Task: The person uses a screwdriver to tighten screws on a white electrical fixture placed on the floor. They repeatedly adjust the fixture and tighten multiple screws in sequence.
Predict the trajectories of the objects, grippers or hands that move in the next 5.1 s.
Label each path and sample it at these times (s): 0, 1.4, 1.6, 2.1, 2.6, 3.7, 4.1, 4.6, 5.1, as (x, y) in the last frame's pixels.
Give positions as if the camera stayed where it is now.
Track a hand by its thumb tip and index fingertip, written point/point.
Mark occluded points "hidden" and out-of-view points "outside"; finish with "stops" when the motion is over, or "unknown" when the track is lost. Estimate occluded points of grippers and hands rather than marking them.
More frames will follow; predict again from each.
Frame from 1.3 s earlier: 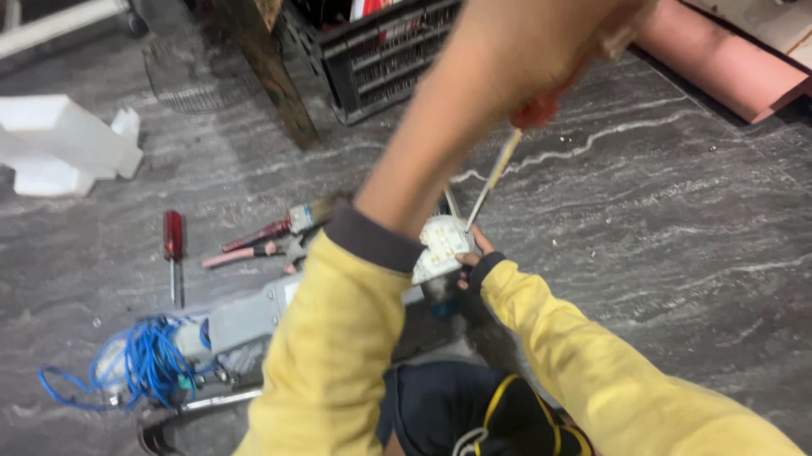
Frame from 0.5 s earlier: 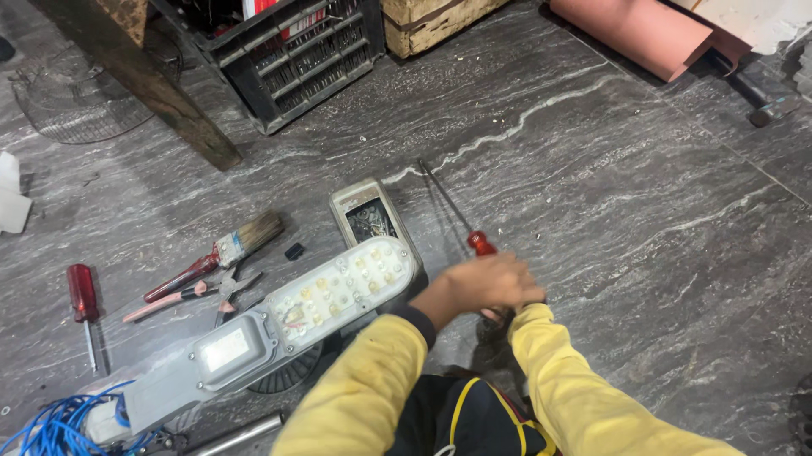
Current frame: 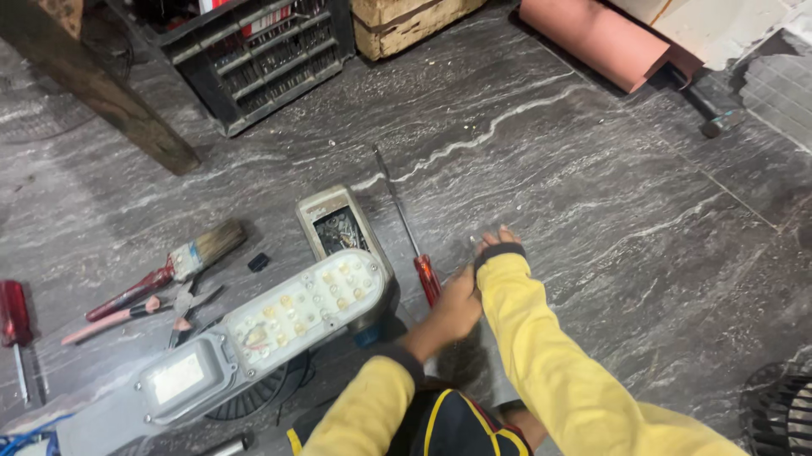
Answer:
long red-handled screwdriver: (420, 260) (420, 260) (420, 260) (420, 260) (420, 260) (419, 264) (419, 267) (432, 241) (431, 217)
small metal screws: hidden hidden hidden hidden hidden (508, 265) (504, 284) (500, 294) (500, 274)
left hand: (498, 293)/(490, 277) (589, 373)/(622, 356) (495, 231)/(502, 218) (359, 155)/(375, 150) (424, 197)/(428, 194) (419, 320)/(437, 293) (428, 304)/(440, 289) (433, 290)/(456, 260) (411, 225)/(415, 187)
right hand: (502, 215)/(500, 214) (456, 276)/(455, 265) (495, 295)/(511, 284) (533, 263)/(499, 256) (569, 262)/(530, 244) (493, 258)/(503, 249) (492, 276)/(494, 272) (488, 288)/(499, 287) (490, 260)/(496, 260)

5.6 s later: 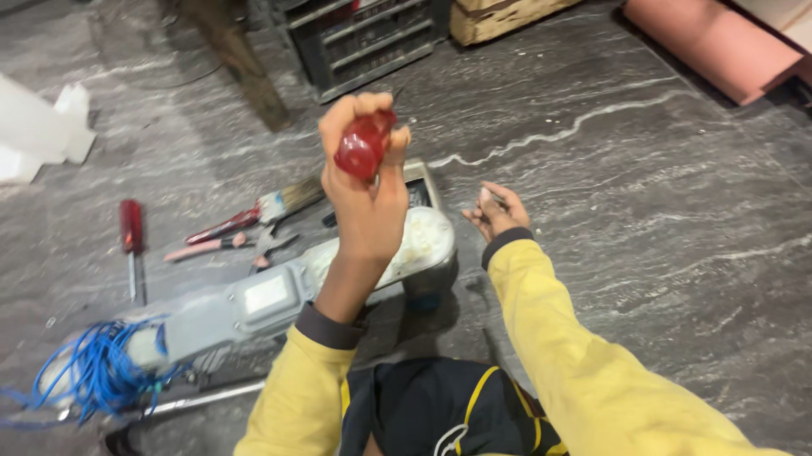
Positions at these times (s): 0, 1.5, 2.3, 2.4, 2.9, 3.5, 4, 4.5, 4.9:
long red-handled screwdriver: (364, 147) (175, 118) (159, 120) (158, 116) (154, 112) (78, 130) (78, 131) (67, 130) (74, 109)
left hand: (405, 130)/(372, 109) (199, 44)/(203, 56) (252, 46)/(248, 50) (253, 49)/(245, 47) (235, 58)/(190, 28) (202, 97)/(177, 96) (195, 101)/(163, 90) (120, 87)/(86, 85) outside/(24, 49)
right hand: (482, 191)/(483, 186) (410, 206)/(410, 205) (420, 209)/(419, 205) (417, 210)/(416, 205) (387, 213)/(387, 207) (359, 235)/(363, 233) (356, 239)/(359, 232) (358, 240)/(353, 230) (356, 249)/(338, 230)

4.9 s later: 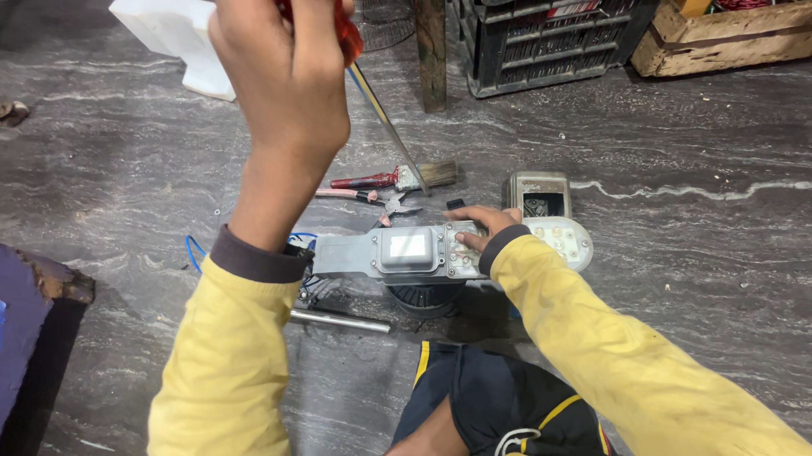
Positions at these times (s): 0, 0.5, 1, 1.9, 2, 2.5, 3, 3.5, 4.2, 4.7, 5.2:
long red-handled screwdriver: (346, 51) (377, 59) (384, 64) (381, 77) (385, 80) (424, 56) (428, 55) (418, 61) (387, 57) (442, 63) (428, 57)
left hand: outside outside/(375, 10) outside outside/(344, 1) (369, 2)/(349, 2) outside outside outside outside outside outside
right hand: (457, 240)/(447, 217) (455, 240)/(446, 219) (458, 238)/(447, 222) (456, 238)/(446, 224) (455, 239)/(446, 224) (452, 239)/(445, 221) (451, 237)/(443, 220) (465, 187)/(440, 189) (531, 175)/(490, 175) (477, 195)/(464, 195) (512, 172)/(481, 180)

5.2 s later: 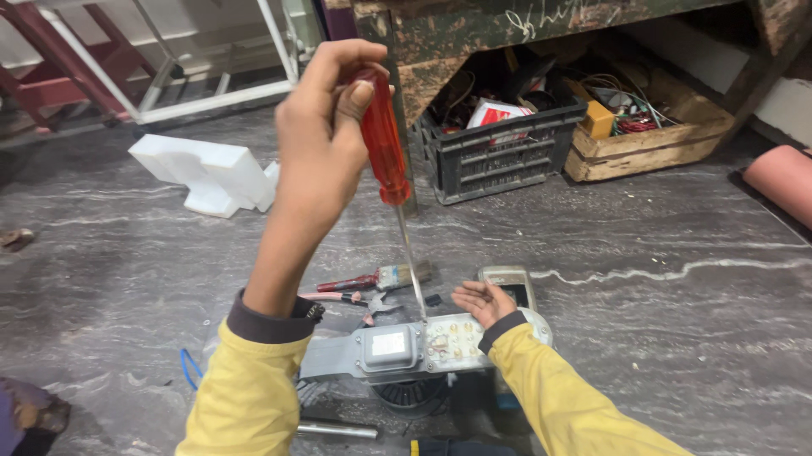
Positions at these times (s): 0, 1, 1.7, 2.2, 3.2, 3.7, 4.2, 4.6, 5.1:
long red-handled screwdriver: (395, 190) (408, 199) (406, 198) (402, 199) (409, 198) (404, 201) (413, 204) (403, 200) (405, 199)
left hand: (368, 83)/(383, 66) (397, 101)/(420, 90) (387, 105)/(410, 91) (387, 96)/(404, 77) (392, 102)/(408, 88) (390, 96)/(400, 86) (403, 100)/(422, 98) (417, 93)/(404, 88) (413, 113)/(401, 93)

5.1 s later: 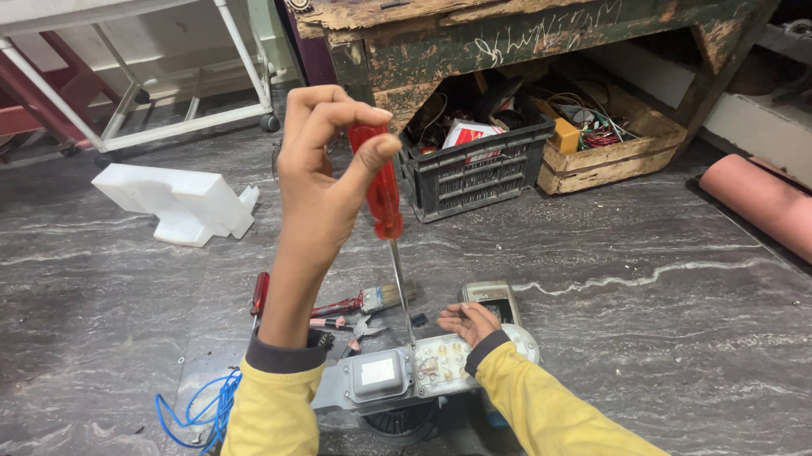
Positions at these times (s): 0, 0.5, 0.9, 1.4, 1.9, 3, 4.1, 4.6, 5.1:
long red-handled screwdriver: (388, 224) (392, 229) (384, 226) (375, 224) (380, 220) (373, 220) (392, 215) (400, 305) (412, 218)
left hand: (393, 140)/(380, 120) (390, 138)/(382, 114) (362, 125)/(377, 107) (366, 114)/(365, 121) (358, 109)/(364, 113) (328, 109)/(340, 105) (348, 69)/(368, 89) (351, 87)/(350, 103) (435, 84)/(422, 125)
right hand: (458, 292)/(442, 296) (457, 294)/(441, 298) (459, 294)/(444, 298) (458, 294)/(442, 298) (483, 282)/(447, 291) (475, 281)/(447, 287) (440, 303)/(424, 308) (434, 308)/(421, 310) (411, 340)/(409, 330)

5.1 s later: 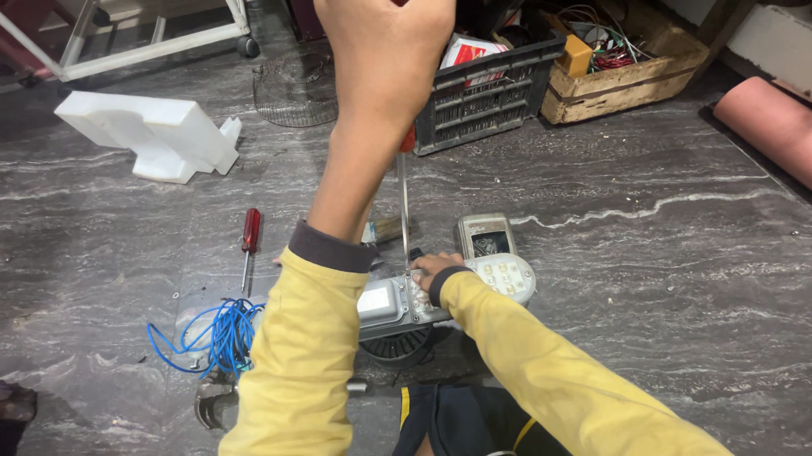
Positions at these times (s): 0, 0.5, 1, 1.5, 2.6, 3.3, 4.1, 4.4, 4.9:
long red-handled screwdriver: (405, 142) (383, 144) (389, 214) (380, 128) (391, 141) (372, 150) (370, 149) (372, 148) (381, 146)
left hand: outside/(416, 29) outside/(381, 25) outside outside (390, 20)/outside (388, 16)/outside (330, 17)/outside (389, 43)/outside (367, 18)/outside
right hand: (406, 275)/(404, 266) (410, 268)/(420, 267) (411, 272)/(419, 269) (408, 277)/(418, 275) (409, 280)/(413, 278) (407, 282)/(411, 279) (410, 277)/(414, 276) (410, 278)/(414, 276) (409, 281)/(416, 282)

